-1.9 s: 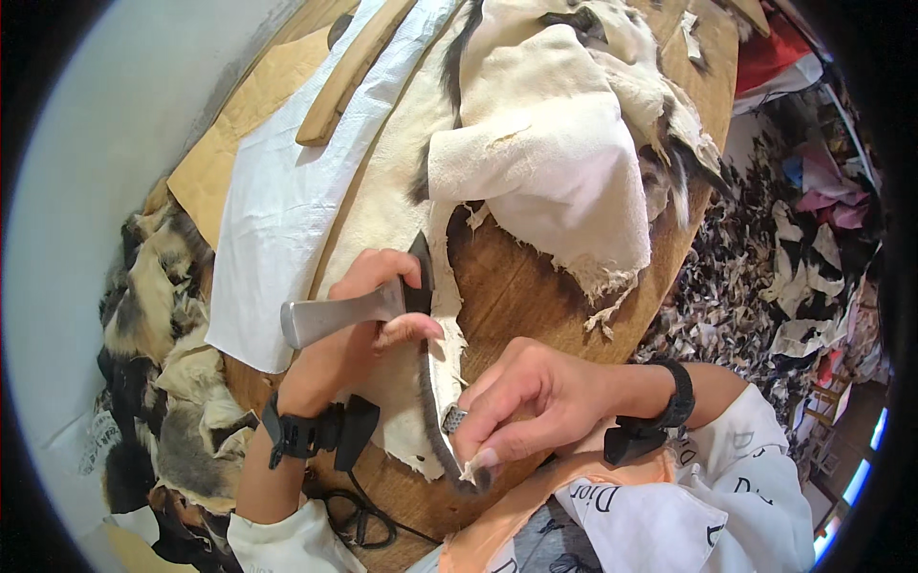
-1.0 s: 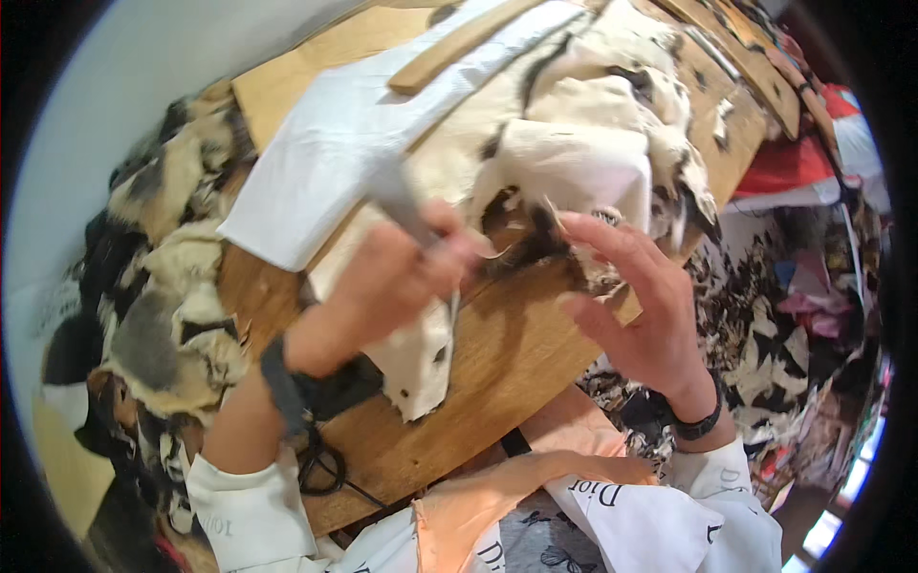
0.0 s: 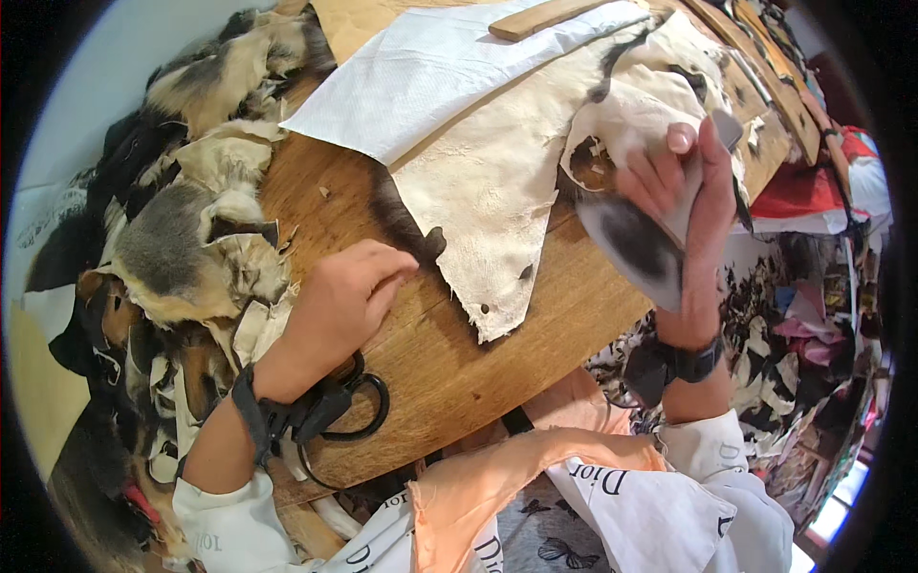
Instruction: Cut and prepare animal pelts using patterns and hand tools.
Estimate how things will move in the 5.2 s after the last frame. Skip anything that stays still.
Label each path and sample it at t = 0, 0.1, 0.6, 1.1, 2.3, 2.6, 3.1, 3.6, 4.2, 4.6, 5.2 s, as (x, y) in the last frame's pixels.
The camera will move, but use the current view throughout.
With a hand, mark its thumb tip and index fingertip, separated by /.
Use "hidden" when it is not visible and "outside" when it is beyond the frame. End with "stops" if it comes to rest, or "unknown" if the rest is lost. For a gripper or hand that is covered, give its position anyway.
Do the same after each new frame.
steel fan-bladed fur knife: (667, 222) (593, 203) (501, 244) (497, 259) (514, 230) (575, 146) (424, 175) (408, 180) (421, 134) (663, 134) (751, 108)
large cream pelt with dark holes: (653, 107) (653, 107) (653, 107) (653, 107) (653, 107) (653, 107) (653, 107) (653, 107) (653, 107) (653, 107) (683, 97)
left hand: (395, 282)/(411, 263) (404, 273)/(414, 254) (415, 273)/(431, 255) (428, 284)/(434, 275) (413, 254)/(415, 250) (411, 246)/(409, 240) (414, 246)/(405, 252) (426, 265)/(420, 259) (466, 361)/(449, 361) (484, 342)/(473, 344) (550, 141)/(529, 133)
right hand: (688, 122)/(656, 136) (632, 148)/(594, 147) (477, 236)/(465, 232) (466, 248)/(465, 242) (483, 221)/(479, 217) (530, 144)/(502, 156) (420, 208)/(415, 216) (411, 221)/(397, 217) (448, 178)/(444, 184) (676, 146)/(669, 125) (751, 112)/(752, 111)

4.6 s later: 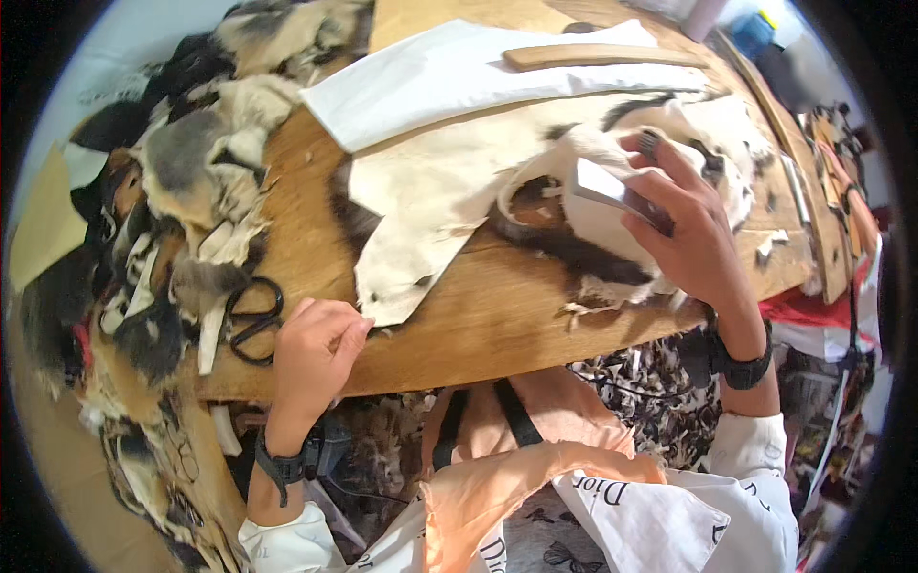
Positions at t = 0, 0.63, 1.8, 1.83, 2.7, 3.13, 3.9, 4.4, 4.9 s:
steel fan-bladed fur knife: (624, 198) (785, 221) (782, 198) stops
large cream pelt with dark holes: (674, 165) (697, 177) (656, 195) (653, 202) (620, 245) (620, 240) (624, 233) (623, 199) (602, 209)
left hand: (365, 330)/(359, 329) (510, 175)/(499, 164) (433, 246)/(412, 247) (426, 259)/(408, 262) (533, 212)/(508, 219) (539, 216)/(519, 234) (559, 189)/(543, 190) (527, 170)/(517, 177) (531, 167)/(523, 168)
right hand: (633, 213)/(629, 187) (780, 225)/(782, 224) (766, 291)/(763, 289) (767, 282)/(764, 281) (675, 96)/(678, 105) (702, 127)/(705, 136) (717, 123)/(711, 120) (703, 123)/(704, 122) (715, 120)/(718, 124)

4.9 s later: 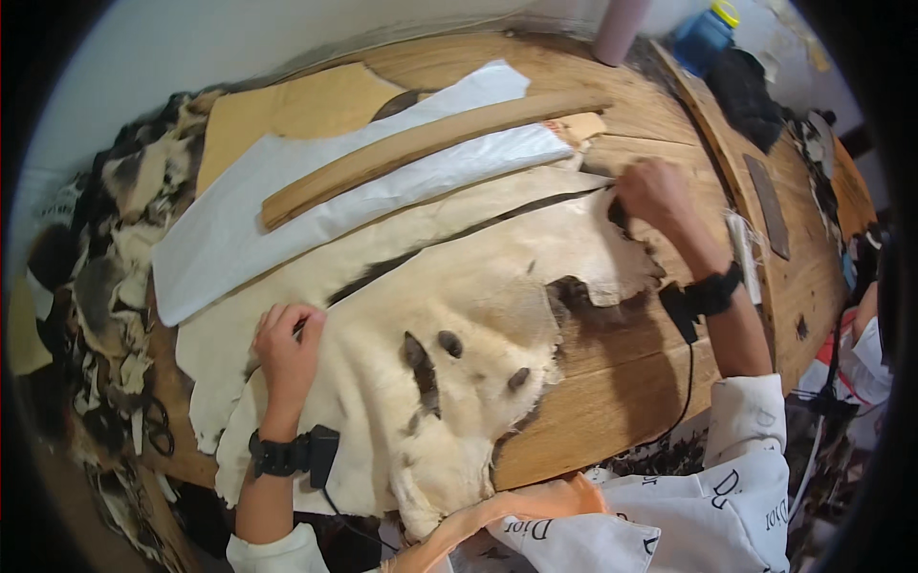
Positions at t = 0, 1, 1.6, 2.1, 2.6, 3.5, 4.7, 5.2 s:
large cream pelt with dark holes: (423, 337) (401, 388) (388, 398) stops
long flat wooden stick: (430, 139) (430, 139) (430, 139) (430, 139) (447, 141) (488, 96) (691, 217) (687, 209)
tan pattern sheet with red print and white back: (330, 150) (330, 150) (330, 150) (330, 150) (323, 182) (352, 278) (359, 228) (350, 211)
left hand: (319, 315)/(313, 315) (234, 441)/(238, 454) (217, 455)/(223, 470) (144, 291)/(157, 294) (159, 248)/(163, 236) (208, 434)/(215, 418) (583, 302)/(594, 225) (537, 225)/(533, 221)
right hand: (621, 186)/(626, 191) (467, 305)/(432, 256) (471, 295)/(440, 247) (471, 256)/(455, 214) (448, 159)/(420, 125) (562, 156)/(520, 80) (700, 227)/(715, 226) (695, 199)/(707, 188)

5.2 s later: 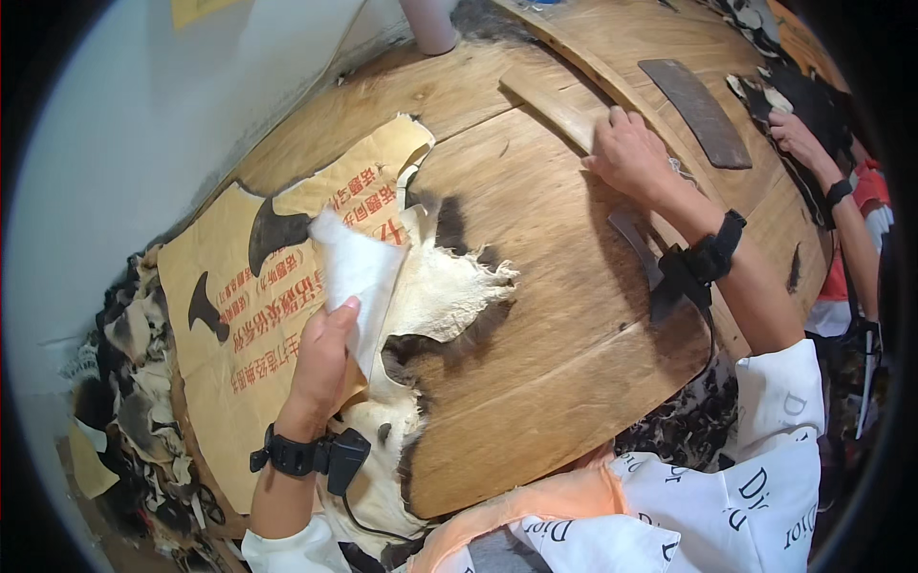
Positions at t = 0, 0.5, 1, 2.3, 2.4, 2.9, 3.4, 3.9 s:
large cream pelt with dark holes: (402, 372) (389, 363) (394, 366) (372, 424) stops
long flat wooden stick: (617, 155) (632, 181) stops
tan pattern sheet with red print and white back: (280, 308) (264, 329) (286, 324) (303, 292) stops
needle with white thread: hidden hidden hidden hidden (687, 165) (699, 158) (443, 409) (285, 454)
left hand: (354, 305)/(369, 291) (282, 312)/(306, 282) (329, 307)/(356, 283) (500, 536)/outside (338, 335)/(381, 425) (282, 370)/(318, 392) (468, 447)/(474, 373) (296, 476)/(325, 489)
right hand: (589, 155)/(602, 133) (429, 234)/(428, 225) (437, 211)/(438, 202) (703, 181)/(700, 174) (695, 163)/(693, 162) (703, 159)/(701, 155) (457, 401)/(454, 407) (253, 419)/(254, 421)

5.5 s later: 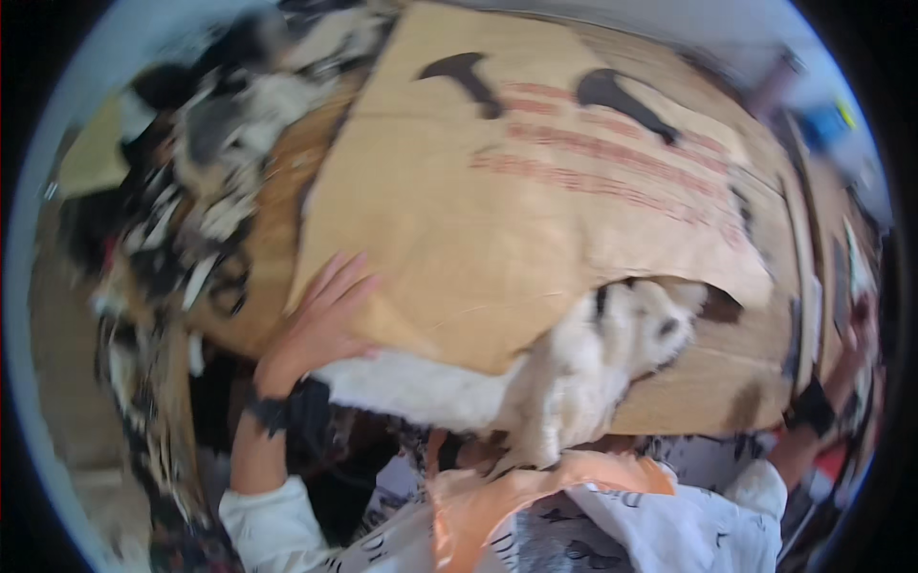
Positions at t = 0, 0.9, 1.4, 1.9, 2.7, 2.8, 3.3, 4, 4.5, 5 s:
large cream pelt with dark holes: (552, 380) (552, 380) (520, 315) (521, 319) (533, 325) (533, 324) (527, 313) stops
tan pattern sheet with red print and white back: (502, 193) (519, 99) (500, 101) stops
needle with white thread: hidden (748, 161) (552, 202) (552, 201) (515, 215) (515, 213) (503, 211) (502, 212) (496, 218) (477, 209)
left hand: (364, 353)/(376, 276) (330, 103)/(328, 80) (505, 202)/(503, 182) (481, 240)/(483, 208) (490, 229)/(487, 212) (489, 229)/(486, 212) (479, 222)/(480, 209) stops
right hand: (855, 289)/(853, 265) (764, 197)/(752, 172) (558, 208)/(555, 192) (554, 224)/(551, 186) (522, 223)/(517, 201) (521, 224)/(518, 204) (519, 211)/(517, 203) (512, 200)/(510, 197) (503, 222)/(500, 188) (511, 227)/(491, 209)

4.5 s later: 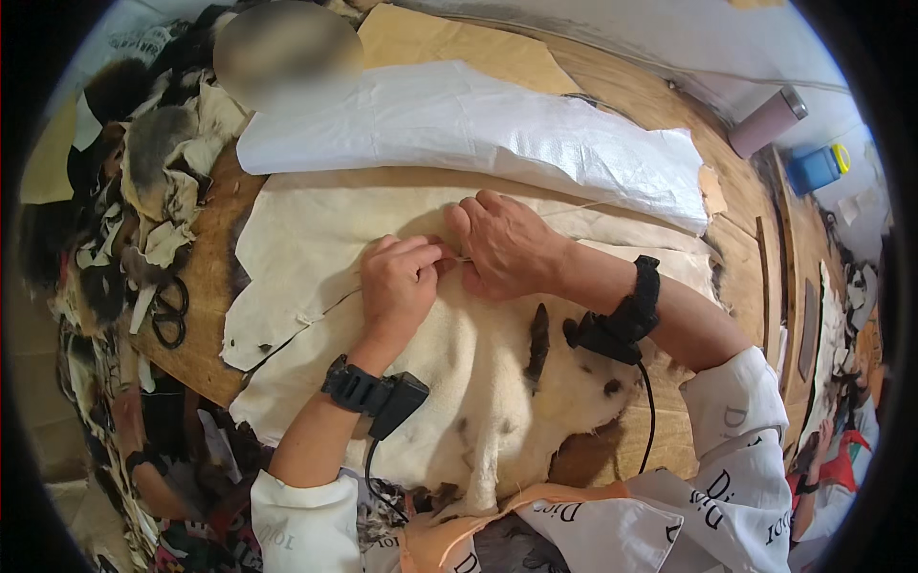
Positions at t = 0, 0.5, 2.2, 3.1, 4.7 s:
needle with white thread: (460, 259) (444, 251) (502, 235) (495, 232) (534, 246)
left hand: (430, 263)/(446, 253) (435, 258)/(443, 249) (451, 262)/(460, 243) (452, 263)/(454, 248) (445, 260)/(446, 247)
right hand: (467, 263)/(469, 226) (478, 274)/(460, 253) (514, 240)/(506, 233) (517, 223)/(519, 217) (550, 247)/(549, 244)

